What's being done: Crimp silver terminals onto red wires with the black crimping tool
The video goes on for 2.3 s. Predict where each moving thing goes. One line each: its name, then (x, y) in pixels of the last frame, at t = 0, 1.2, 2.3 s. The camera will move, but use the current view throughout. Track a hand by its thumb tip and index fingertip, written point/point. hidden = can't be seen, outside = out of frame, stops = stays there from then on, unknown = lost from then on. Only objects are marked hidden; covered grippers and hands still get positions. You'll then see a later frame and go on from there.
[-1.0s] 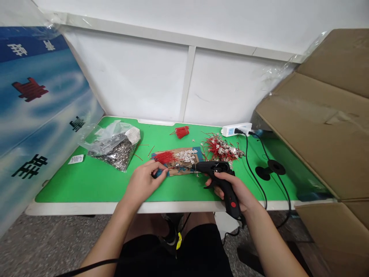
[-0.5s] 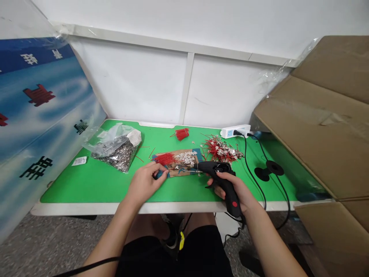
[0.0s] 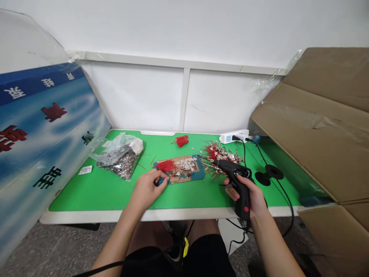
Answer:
black gun-shaped tool: (238, 180) (242, 179) (246, 177)
left hand: (168, 179)/(166, 181) (169, 178)/(168, 179) (195, 166)/(195, 166)
right hand: (235, 175)/(226, 177) (241, 175)/(229, 173) (247, 173)/(235, 170)

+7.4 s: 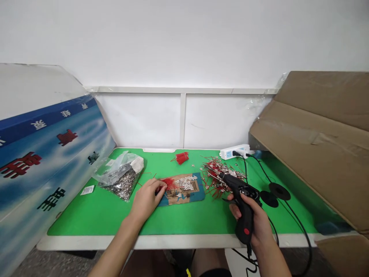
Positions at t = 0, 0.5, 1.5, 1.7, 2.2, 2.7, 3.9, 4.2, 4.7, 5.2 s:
black gun-shaped tool: (243, 196) (244, 197) (241, 195) (242, 196) (234, 201) (225, 209) stops
short red wire: (166, 185) (174, 190) (174, 195) (173, 195) (169, 198) (172, 197) stops
left hand: (165, 187)/(165, 189) (174, 192)/(174, 192) (174, 196)/(177, 196) (170, 196)/(173, 195) (165, 201)/(166, 201) (169, 199)/(170, 200) stops
right hand: (241, 194)/(231, 194) (242, 194)/(231, 197) (238, 192)/(229, 195) (239, 194)/(230, 197) (228, 198)/(222, 205) (216, 205)/(215, 219) (215, 205)/(212, 213) (215, 205)/(211, 209) (214, 205)/(212, 213) (214, 206)/(214, 216)

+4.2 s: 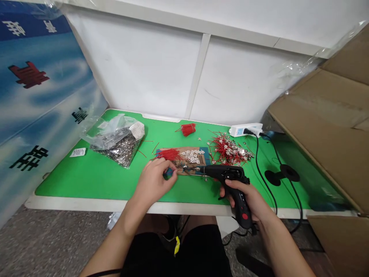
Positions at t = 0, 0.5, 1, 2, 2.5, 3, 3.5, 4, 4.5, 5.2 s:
black gun-shaped tool: (232, 184) (233, 184) (233, 184) (233, 182) (254, 180) (262, 178) (267, 179) (274, 179) (272, 179) (268, 179)
short red wire: (177, 169) (178, 170) (178, 169) (178, 169) (178, 169) (179, 169) (180, 169) (224, 143) hidden hidden
left hand: (174, 172)/(174, 173) (175, 172)/(174, 173) (175, 171)/(175, 172) (176, 171)/(174, 172) (177, 169)/(175, 173) (177, 170)/(175, 172) (179, 169)/(174, 171) (222, 144)/(218, 146) (193, 149)/(189, 151) (198, 155)/(193, 156)
right hand: (225, 180)/(216, 182) (224, 180)/(218, 186) (225, 181)/(220, 189) (223, 177)/(216, 189) (250, 176)/(238, 180) (260, 174)/(246, 172) (267, 175)/(251, 171) (277, 176)/(262, 171) (274, 174)/(256, 168) (270, 174)/(253, 168)

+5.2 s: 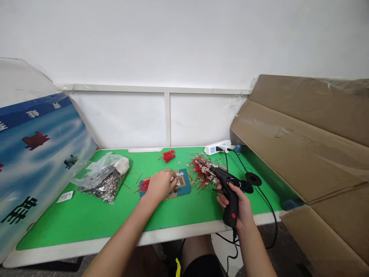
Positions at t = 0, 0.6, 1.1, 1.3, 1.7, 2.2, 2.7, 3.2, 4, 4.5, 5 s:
black gun-shaped tool: (230, 189) (229, 188) (228, 189) (227, 188) (226, 188) (226, 189) (225, 189) (224, 188) (218, 190) (204, 195) (203, 197)
short red wire: hidden hidden hidden hidden hidden hidden (151, 183) (146, 187) (156, 195) stops
left hand: (176, 178)/(174, 181) (162, 192)/(161, 195) (148, 187)/(148, 186) (148, 186)/(148, 183) (149, 186)/(149, 185) (149, 186)/(150, 183) (148, 185)/(149, 185) (143, 189)/(143, 194) (153, 198)/(153, 199) stops
right hand: (229, 184)/(219, 181) (227, 183)/(216, 181) (226, 184)/(217, 182) (226, 185)/(216, 183) (225, 185)/(217, 183) (223, 186)/(216, 184) (223, 187)/(216, 184) (223, 186)/(216, 184) (217, 188)/(209, 189) (198, 193)/(194, 204) (195, 195)/(193, 207)

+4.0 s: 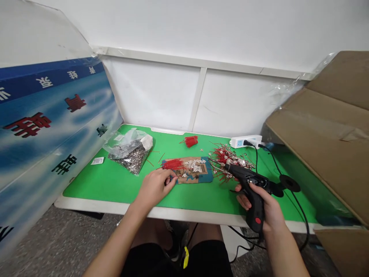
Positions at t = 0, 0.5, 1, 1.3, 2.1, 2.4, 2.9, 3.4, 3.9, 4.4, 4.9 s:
black gun-shaped tool: (250, 186) (231, 188) (229, 189) (229, 189) (229, 189) stops
right hand: (249, 183)/(237, 182) (225, 184)/(218, 193) (222, 185)/(216, 196) (220, 185)/(216, 196) (220, 186)/(218, 199) (220, 185)/(216, 194) (220, 185)/(216, 191) (219, 185)/(220, 199) (219, 184)/(220, 197) (218, 184)/(221, 200) (219, 182)/(214, 194)

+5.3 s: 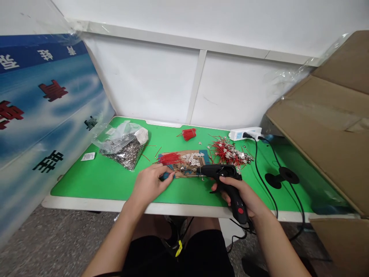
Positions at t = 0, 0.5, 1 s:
black gun-shaped tool: (227, 180) (234, 179) (251, 180)
right hand: (219, 176)/(212, 189) (227, 175)/(217, 180) (248, 177)/(237, 178)

